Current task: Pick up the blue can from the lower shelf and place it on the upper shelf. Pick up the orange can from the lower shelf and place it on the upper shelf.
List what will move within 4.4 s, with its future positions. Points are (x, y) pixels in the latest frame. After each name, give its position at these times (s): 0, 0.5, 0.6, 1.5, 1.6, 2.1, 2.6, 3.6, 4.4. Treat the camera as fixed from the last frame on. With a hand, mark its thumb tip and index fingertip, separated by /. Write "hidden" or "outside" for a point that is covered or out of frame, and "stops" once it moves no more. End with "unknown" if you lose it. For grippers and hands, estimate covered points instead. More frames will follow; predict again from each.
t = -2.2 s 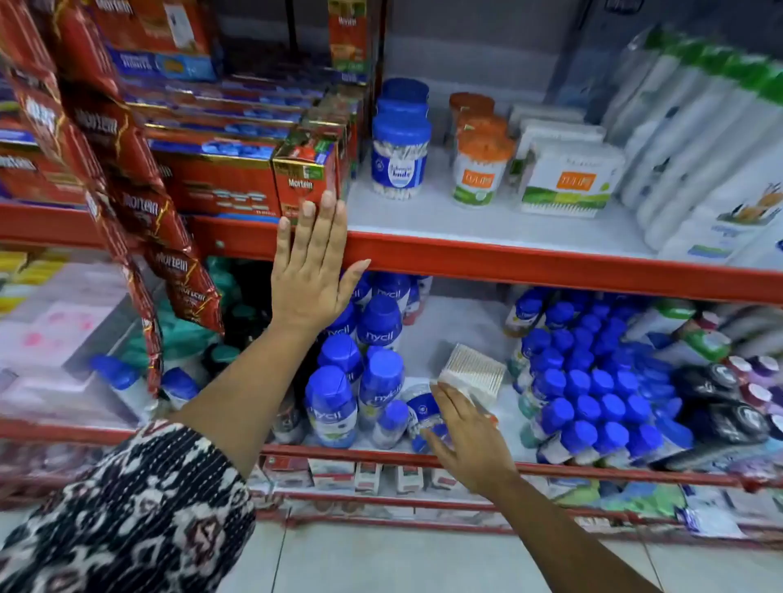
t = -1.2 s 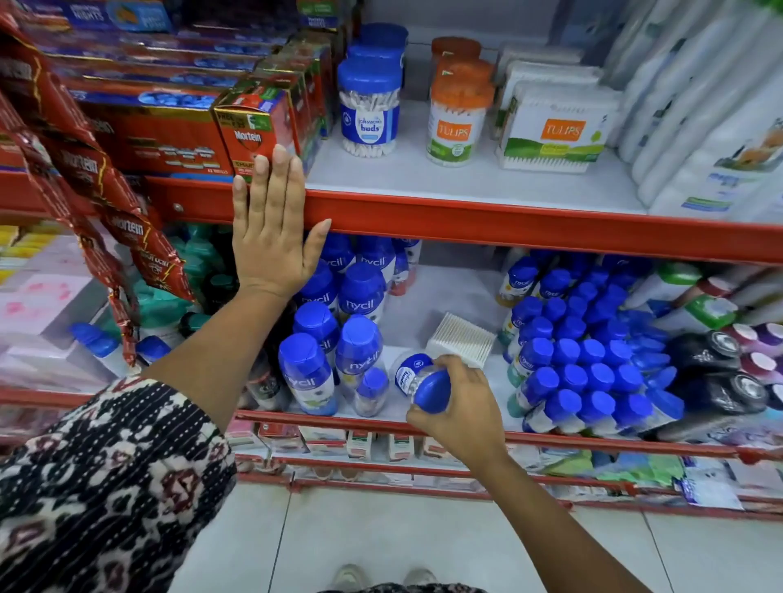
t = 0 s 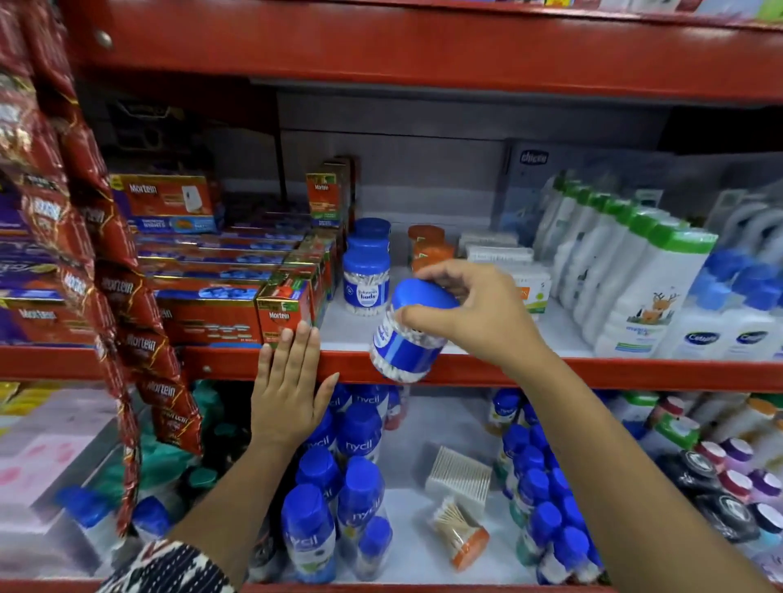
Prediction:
blue-lidded cotton bud can: (411, 331) (368, 310) stops
orange-lidded cotton bud can: (460, 533) (460, 533) (460, 533) (460, 533) (458, 527) (455, 531) (465, 463) (450, 298) (440, 314)
right hand: (399, 314)/(411, 280) (336, 286)/(376, 278) (334, 285)/(377, 272) (442, 509)/(465, 481) (442, 536)/(471, 503) (445, 556)/(477, 520) (460, 483)/(480, 431) (435, 292)/(455, 254) (453, 366)/(477, 342)

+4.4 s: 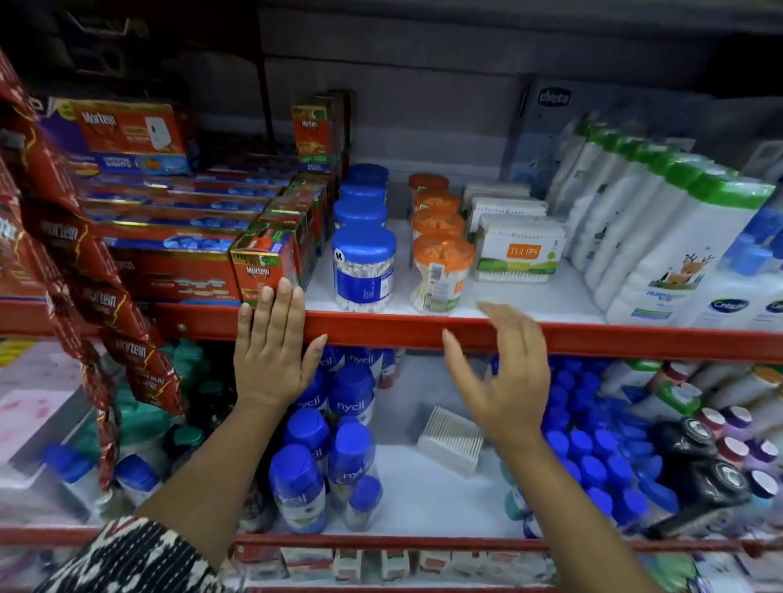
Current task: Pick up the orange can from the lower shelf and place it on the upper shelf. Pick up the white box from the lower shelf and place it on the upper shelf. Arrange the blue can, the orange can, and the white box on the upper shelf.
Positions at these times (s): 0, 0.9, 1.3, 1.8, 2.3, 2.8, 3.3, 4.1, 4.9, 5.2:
white Tulips cotton swab box: (450, 440) (444, 431) (447, 465) (478, 433) (544, 282) (541, 268) (543, 278) (534, 283) stops
right hand: (454, 332)/(482, 306) (431, 458)/(442, 403) (437, 513)/(445, 438) (469, 455)/(475, 398) (528, 329)/(545, 233) (512, 308)/(510, 217) (528, 321)/(524, 248) (332, 236)/(355, 202) (331, 255)/(331, 222) (316, 255)/(350, 222)

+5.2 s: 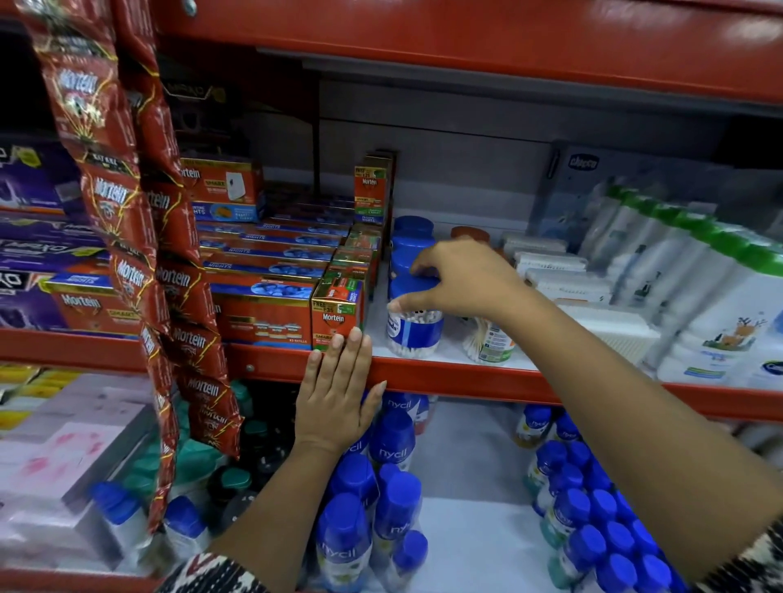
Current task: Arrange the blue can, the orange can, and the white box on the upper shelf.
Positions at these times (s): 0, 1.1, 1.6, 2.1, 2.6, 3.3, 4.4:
orange-lidded cotton bud can: (492, 335) (492, 335) (496, 325) (496, 324) (496, 326) (503, 318) (503, 318)
white Tulips cotton swab box: (606, 337) (606, 337) (606, 337) (606, 337) (606, 337) (617, 343) (682, 335)
left hand: (380, 377)/(362, 332) (380, 377)/(362, 333) (379, 377)/(363, 334) (379, 378)/(362, 333) (380, 377)/(362, 332) (539, 384)/(529, 340) (611, 366)/(589, 312)
right hand: (389, 305)/(414, 274) (404, 310)/(405, 278) (514, 323)/(482, 289) (490, 318)/(487, 284) (491, 319)/(491, 293) (643, 326)/(657, 308) (686, 352)/(720, 304)

